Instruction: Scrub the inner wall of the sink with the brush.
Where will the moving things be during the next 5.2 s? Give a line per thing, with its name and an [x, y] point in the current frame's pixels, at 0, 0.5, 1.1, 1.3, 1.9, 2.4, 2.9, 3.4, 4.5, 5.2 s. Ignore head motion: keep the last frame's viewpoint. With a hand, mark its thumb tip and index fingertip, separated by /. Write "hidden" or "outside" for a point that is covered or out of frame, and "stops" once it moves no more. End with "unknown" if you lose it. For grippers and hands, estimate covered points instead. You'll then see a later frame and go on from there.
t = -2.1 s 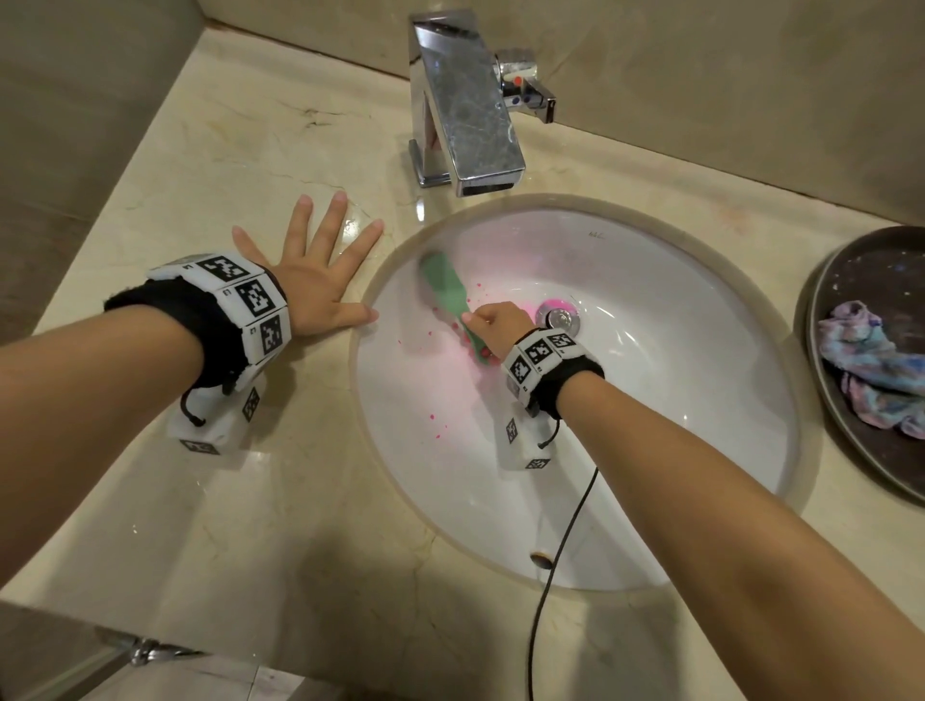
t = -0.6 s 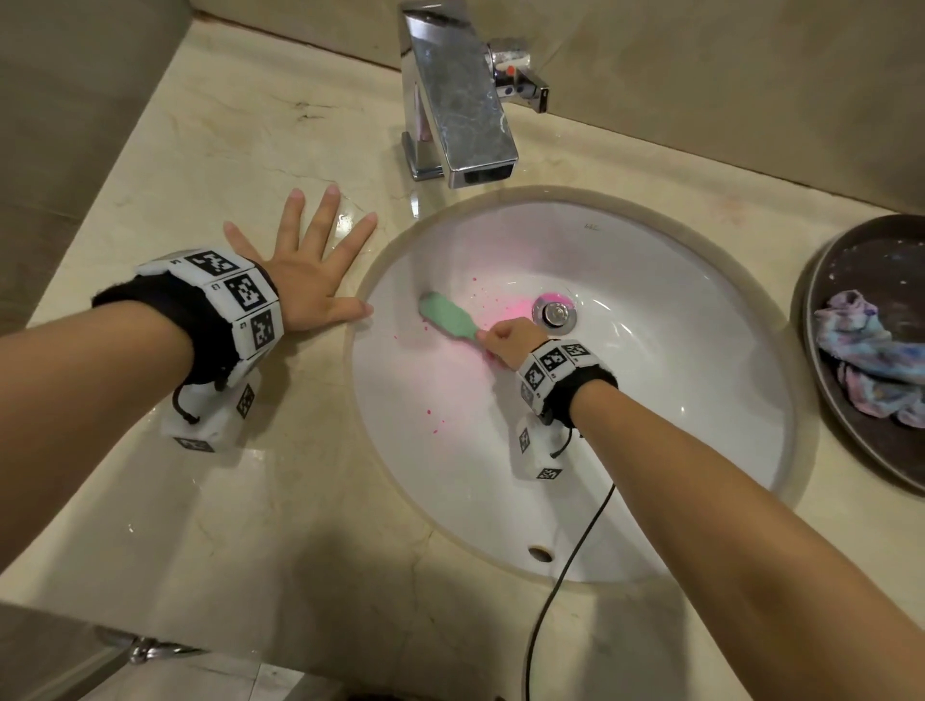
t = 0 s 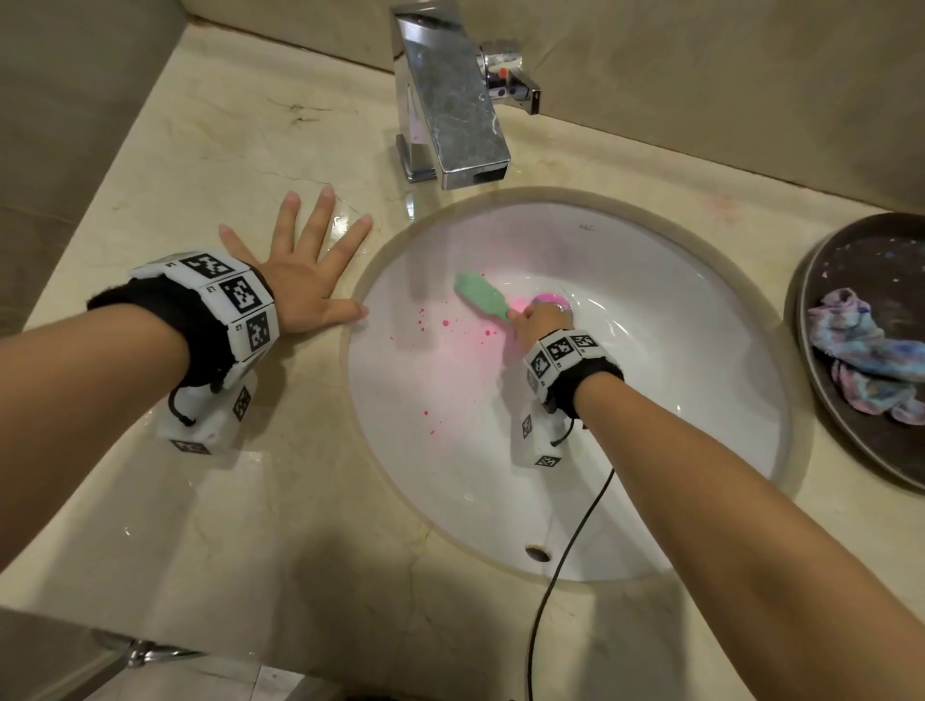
green scrub brush: [491, 302] [520, 298] [541, 289] [488, 287] [480, 291] [556, 285] [567, 289] [534, 290] [483, 302] [468, 309]
right hand: [511, 312]/[521, 325] [543, 309]/[534, 317] [562, 294]/[575, 310] [517, 290]/[529, 302] [508, 299]/[526, 313] [579, 292]/[597, 311] [586, 296]/[606, 318] [551, 298]/[569, 314] [494, 313]/[524, 329] [491, 313]/[510, 315]

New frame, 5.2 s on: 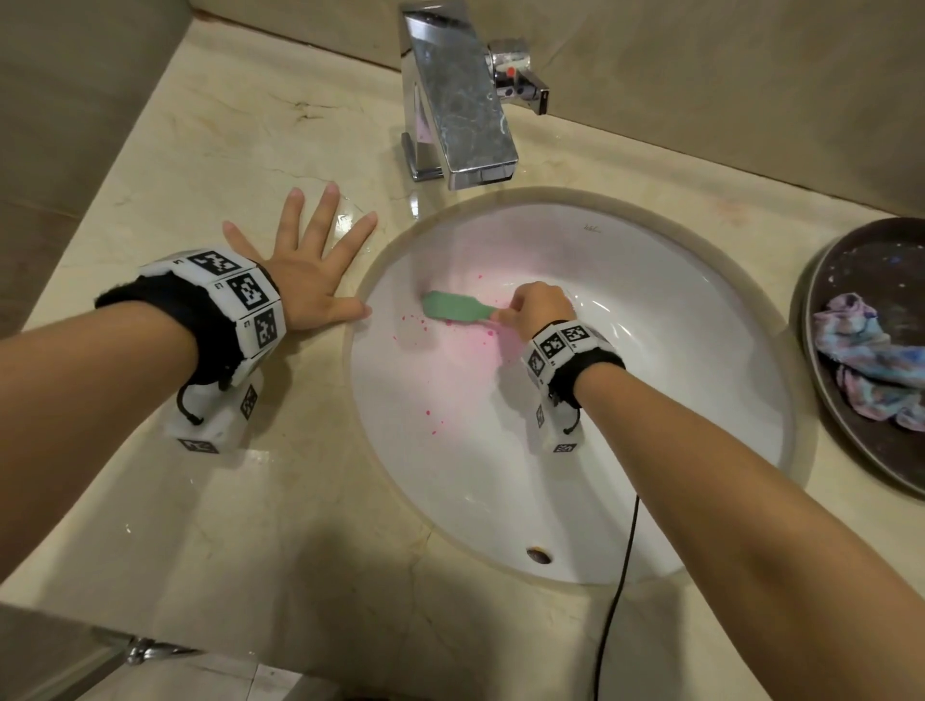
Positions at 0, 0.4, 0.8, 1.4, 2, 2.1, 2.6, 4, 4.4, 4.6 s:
green scrub brush: [471, 309] [530, 288] [525, 290] [499, 296] [451, 325] [464, 316] [460, 312] [453, 315] [453, 314] [433, 350]
right hand: [494, 313]/[512, 315] [552, 295]/[575, 308] [547, 302]/[566, 314] [508, 304]/[535, 319] [472, 329]/[496, 333] [480, 323]/[504, 326] [475, 321]/[502, 329] [468, 324]/[494, 332] [466, 326]/[493, 339] [449, 358]/[482, 360]

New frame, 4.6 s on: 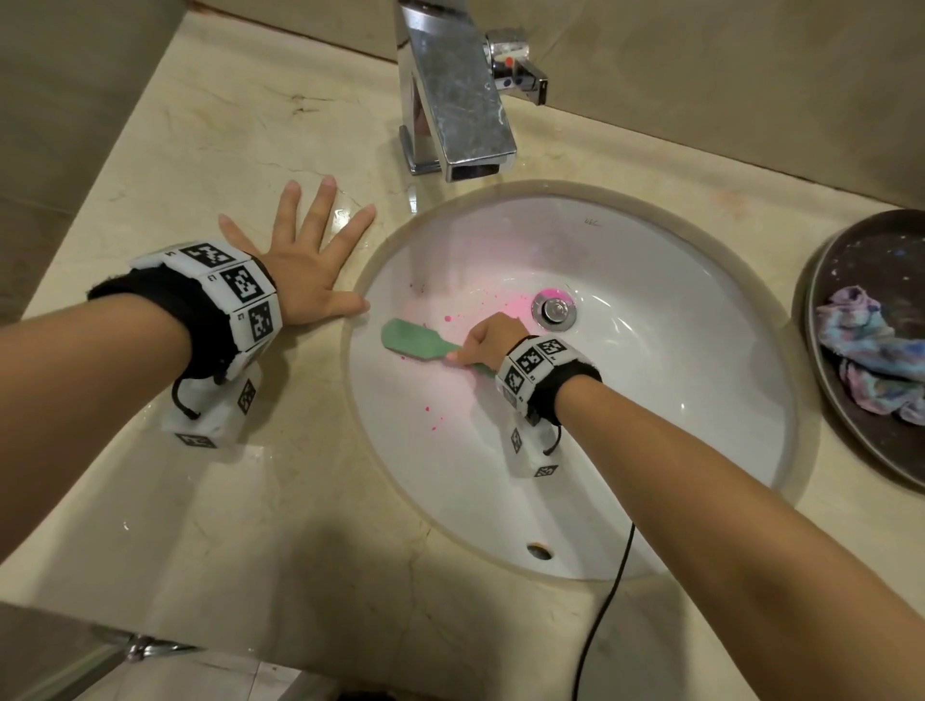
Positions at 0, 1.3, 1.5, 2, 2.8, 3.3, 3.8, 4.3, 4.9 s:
green scrub brush: [432, 345] [426, 335] [439, 305] [436, 307] [442, 299] [437, 310] [460, 296] [444, 319] [430, 328]
right hand: [449, 354]/[481, 356] [439, 349]/[462, 360] [448, 317]/[471, 339] [446, 321]/[457, 348] [446, 313]/[455, 337] [444, 322]/[452, 341] [466, 307]/[464, 349] [453, 320]/[446, 353] [435, 331]/[437, 365]

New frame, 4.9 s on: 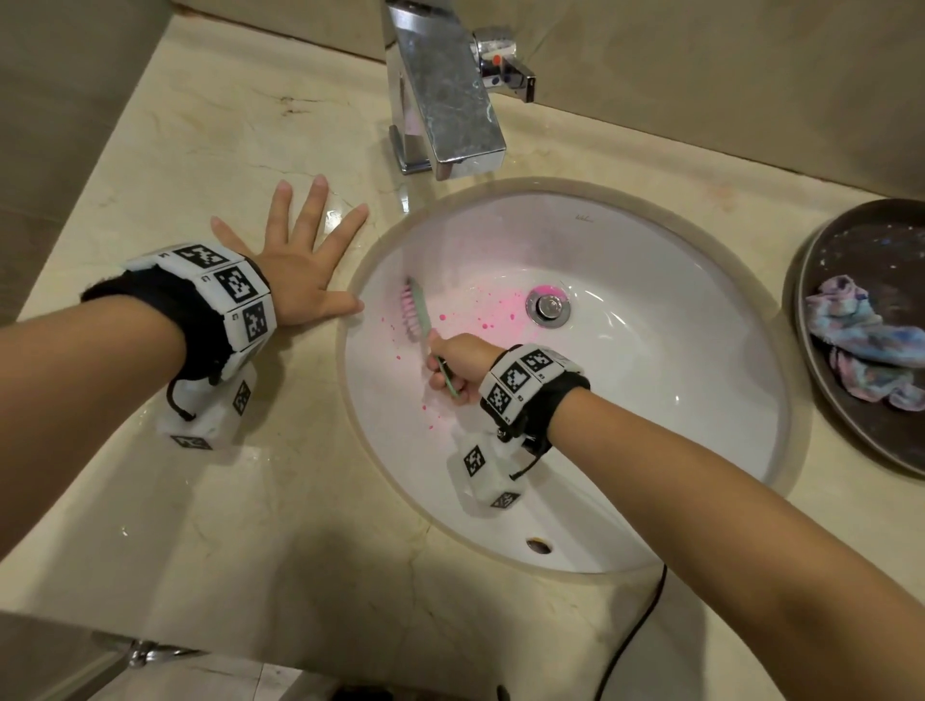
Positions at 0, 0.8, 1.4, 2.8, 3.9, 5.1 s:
green scrub brush: [425, 327] [409, 354] [413, 361] [412, 361] [419, 404] [402, 382]
right hand: [430, 330]/[433, 364] [422, 361]/[433, 397] [419, 368]/[440, 413] [422, 376]/[437, 407] [427, 406]/[456, 445] [405, 391]/[434, 437]

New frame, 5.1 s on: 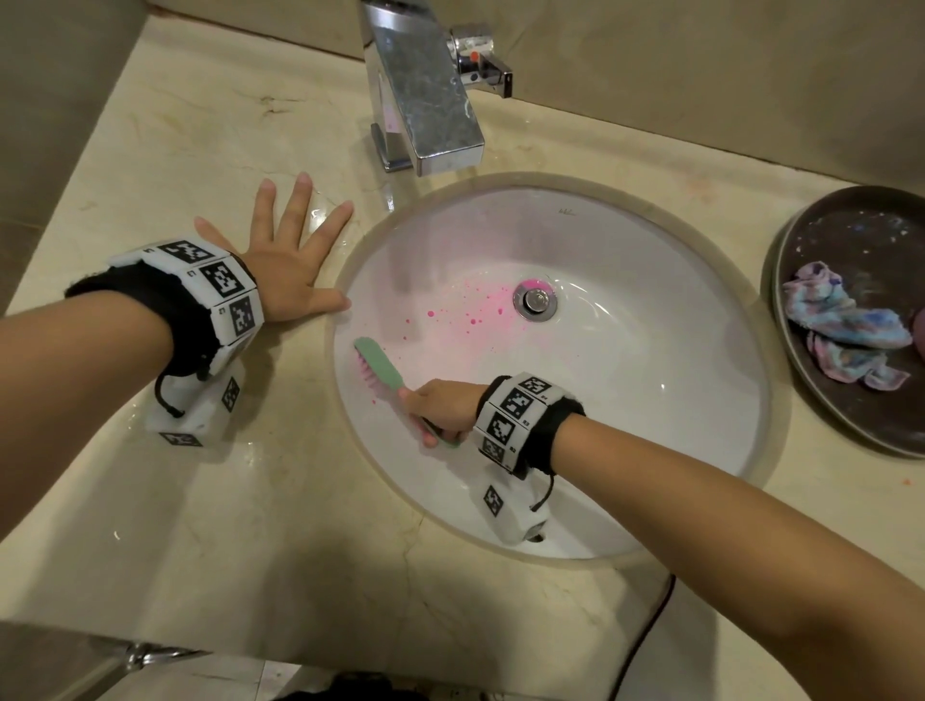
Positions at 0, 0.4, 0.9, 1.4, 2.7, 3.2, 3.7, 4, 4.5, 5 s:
green scrub brush: [392, 379] [398, 370] [398, 380] [389, 379] [399, 350] [404, 335] [394, 298] [390, 367] [404, 369] [398, 391]
left hand: [356, 302]/[350, 207] [356, 301]/[351, 206] [356, 302]/[351, 206] [356, 301]/[351, 206] [355, 303]/[351, 205] [355, 303]/[351, 206] [356, 302]/[352, 205] [354, 299]/[350, 205] [356, 359]/[331, 241] [335, 449]/[318, 284]
right hand: [395, 387]/[425, 432] [401, 379]/[428, 422] [404, 389]/[434, 430] [391, 393]/[424, 438] [403, 356]/[419, 396] [405, 344]/[423, 382] [387, 312]/[386, 353] [397, 375]/[421, 410] [422, 382]/[424, 386] [418, 405]/[407, 396]

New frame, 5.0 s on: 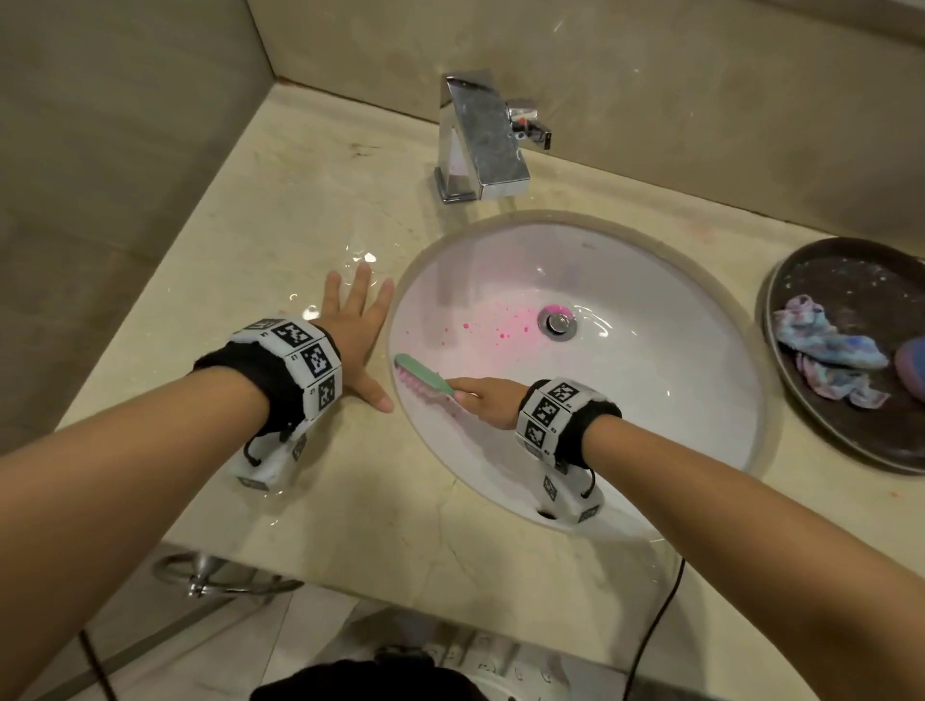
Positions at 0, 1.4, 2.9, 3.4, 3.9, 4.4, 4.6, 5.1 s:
green scrub brush: [437, 383] [426, 357] [459, 409] [454, 409] [454, 404] [460, 397] [444, 409] [450, 411]
left hand: [386, 416]/[384, 284] [393, 414]/[383, 282] [422, 473]/[369, 342] stops
right hand: [453, 394]/[442, 390] [431, 370]/[425, 379] [472, 420]/[447, 390] [469, 420]/[441, 394] [467, 416]/[441, 387] [474, 409]/[451, 379] [457, 424]/[430, 392] [462, 422]/[436, 392]

